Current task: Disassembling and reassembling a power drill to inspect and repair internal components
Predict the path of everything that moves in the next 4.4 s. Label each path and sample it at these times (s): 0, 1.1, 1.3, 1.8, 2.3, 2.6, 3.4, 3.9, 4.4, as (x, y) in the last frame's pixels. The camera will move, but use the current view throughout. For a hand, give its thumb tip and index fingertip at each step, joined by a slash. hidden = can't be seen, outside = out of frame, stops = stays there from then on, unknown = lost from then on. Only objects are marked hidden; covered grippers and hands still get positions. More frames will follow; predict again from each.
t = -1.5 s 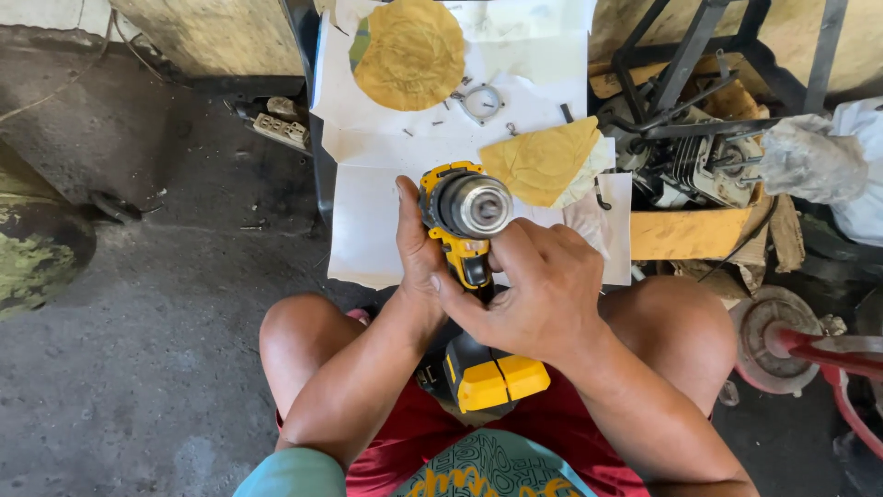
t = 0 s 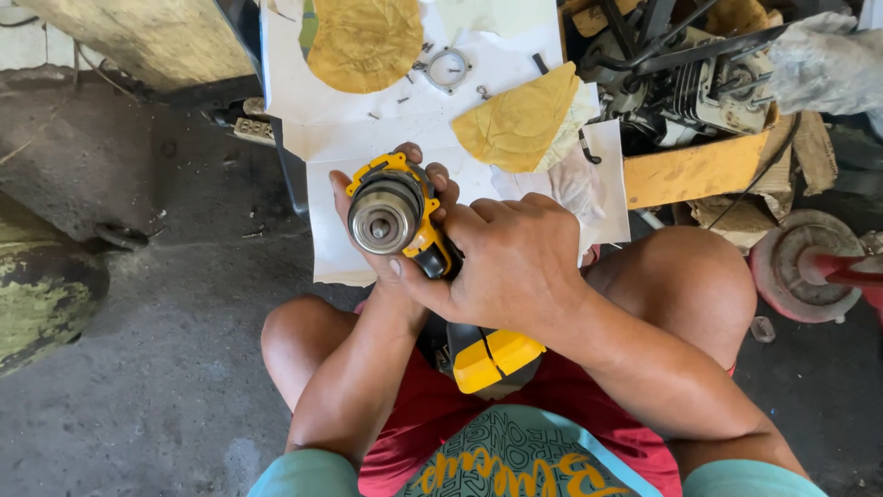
yellow and black cordless drill: (430, 260) (399, 242) (409, 244) (396, 224) (366, 210) (373, 189) (364, 192) (382, 210) (413, 230)
left hand: (338, 181)/(405, 169) (296, 184)/(363, 153) (300, 178)/(360, 143) (260, 172)/(311, 134) (263, 162)/(344, 136) (288, 177)/(393, 147) (286, 171)/(389, 146) (316, 170)/(406, 136) (334, 169)/(427, 143)
right hand: (404, 254)/(461, 229) (413, 262)/(442, 237) (402, 256)/(454, 230) (446, 361)/(462, 221) (410, 296)/(482, 248) (417, 273)/(485, 221) (395, 299)/(461, 240) (501, 227)/(471, 181) (456, 287)/(451, 132)

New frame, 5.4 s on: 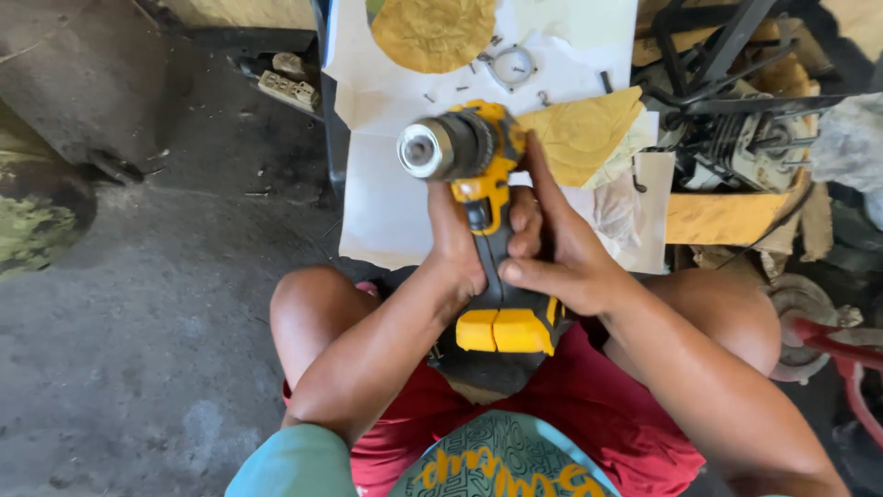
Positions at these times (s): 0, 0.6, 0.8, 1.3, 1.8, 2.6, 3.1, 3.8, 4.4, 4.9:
yellow and black cordless drill: (483, 214) (430, 173) (431, 168) (426, 170) (426, 188) (402, 205) (404, 197) (358, 202) (351, 226) (353, 240)
left hand: (399, 140)/(500, 158) (334, 128)/(443, 134) (331, 129)/(438, 133) (316, 161)/(425, 139) (339, 219)/(421, 147) (387, 173)/(377, 112) (329, 258)/(371, 111) (320, 274)/(303, 114) (342, 252)/(322, 107) (345, 238)/(330, 148)
right hand: (503, 264)/(533, 138) (569, 303)/(501, 212) (506, 326)/(506, 194) (479, 294)/(536, 199) (514, 304)/(509, 216) (479, 241)/(484, 207) (483, 225)/(494, 218) (454, 277)/(518, 262) (469, 266)/(514, 284) (473, 264)/(517, 283)

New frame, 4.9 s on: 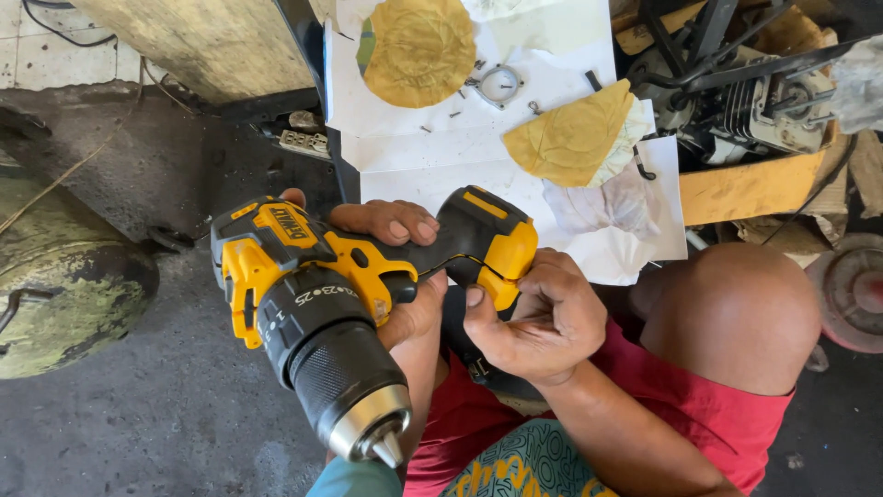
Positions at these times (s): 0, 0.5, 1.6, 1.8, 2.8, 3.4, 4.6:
yellow and black cordless drill: (370, 276) (359, 269) (386, 230) (392, 228) (383, 211) (383, 212) (387, 278)
left hand: (367, 274)/(343, 194) (342, 319)/(299, 181) (438, 232)/(400, 196) (439, 238)/(388, 183) (418, 215)/(397, 190) (410, 219)/(383, 183) (434, 274)/(326, 206)
right hand: (477, 283)/(523, 294) (469, 268)/(483, 257) (544, 280)/(507, 255) (543, 279)/(510, 261) (558, 264)/(512, 245) (555, 266)/(509, 247) (431, 460)/(503, 424)

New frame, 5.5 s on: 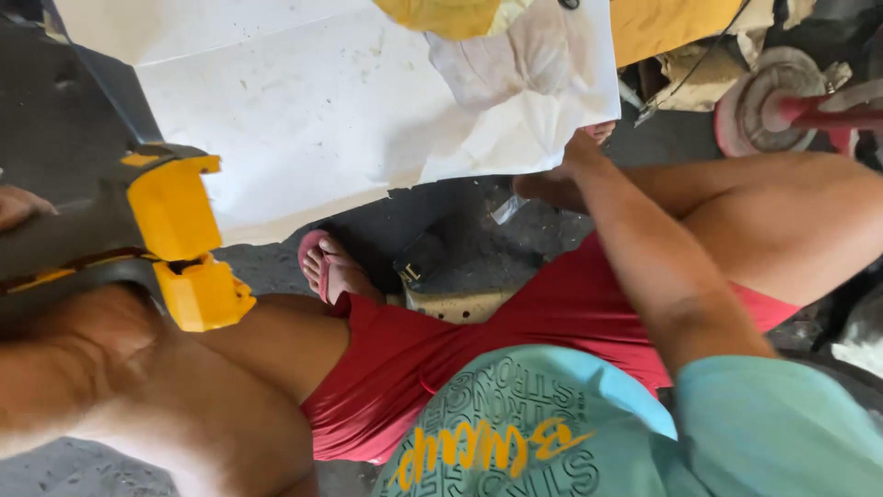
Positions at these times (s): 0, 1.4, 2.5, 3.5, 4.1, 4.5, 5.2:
yellow and black cordless drill: (69, 242) outside outside outside outside outside outside
thin metal pick tool: hidden hidden (90, 236) (131, 259) (81, 247) (195, 208) (136, 230)
right hand: (513, 172)/(533, 122) outside (136, 261)/(131, 240) (180, 285)/(178, 259) (101, 272)/(138, 239) (231, 253)/(259, 236) (199, 258)/(221, 271)

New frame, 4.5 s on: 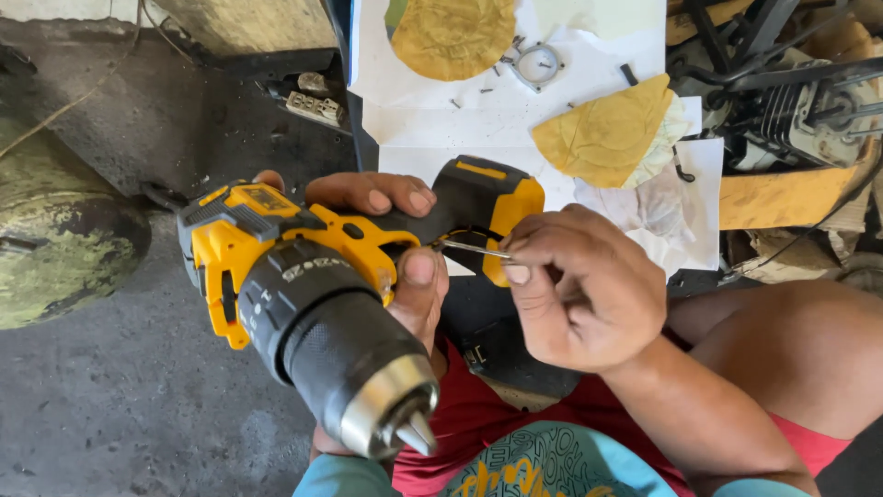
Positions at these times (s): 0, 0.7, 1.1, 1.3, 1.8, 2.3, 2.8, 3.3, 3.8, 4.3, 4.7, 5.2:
yellow and black cordless drill: (356, 255) (343, 254) (349, 249) (354, 257) (347, 263) (330, 252) (339, 242) (318, 216) (349, 233) (364, 247) (363, 255) (358, 275)
thin metal pick tool: (483, 250) (448, 253) (455, 256) (459, 258) (476, 271) (458, 264) (475, 270) (561, 228) (528, 270) (480, 283) (485, 283) (495, 287)
left hand: (415, 243)/(298, 189) (407, 236)/(296, 198) (410, 230)/(286, 195) (414, 245)/(314, 196) (405, 264)/(282, 187) (383, 246)/(281, 182) (386, 230)/(295, 182) (360, 209)/(334, 192) (391, 226)/(344, 184) (413, 247)/(315, 185) (419, 258)/(311, 188) (418, 274)/(305, 196)
right hand: (504, 278)/(501, 276) (473, 278)/(481, 289) (462, 272)/(472, 284) (479, 295)/(491, 289) (505, 308)/(508, 296) (478, 293)/(491, 301) (499, 299)/(505, 296) (603, 250)/(619, 250) (550, 287)/(553, 275) (499, 289)/(501, 292) (507, 298)/(506, 288) (527, 306)/(524, 291)

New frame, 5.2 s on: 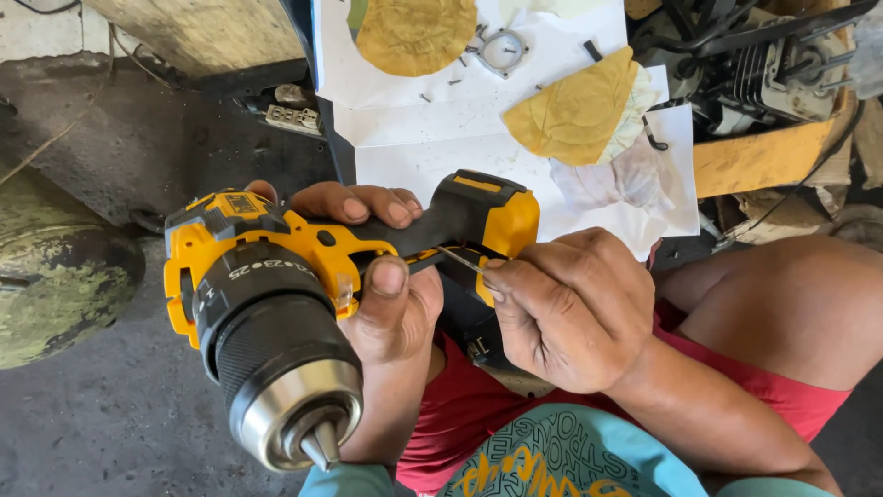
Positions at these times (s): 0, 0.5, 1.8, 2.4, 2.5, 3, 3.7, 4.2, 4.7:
yellow and black cordless drill: (331, 265) (326, 257) (335, 239) (330, 244) (331, 248) (332, 245) (332, 249) (322, 256) (327, 259)
left hand: (389, 258)/(271, 192) (382, 249)/(265, 192) (381, 233)/(281, 179) (383, 236)/(272, 185) (382, 241)/(272, 184) (384, 237)/(269, 188) (383, 242)/(274, 185) (378, 247)/(274, 175) (381, 253)/(274, 181)
right hand: (500, 279)/(497, 265) (481, 276)/(479, 271) (488, 277)/(485, 262) (479, 279)/(476, 264) (487, 279)/(477, 259) (477, 278)/(481, 271) (486, 266)/(482, 253) (483, 279)/(483, 271) (480, 270)/(483, 260)

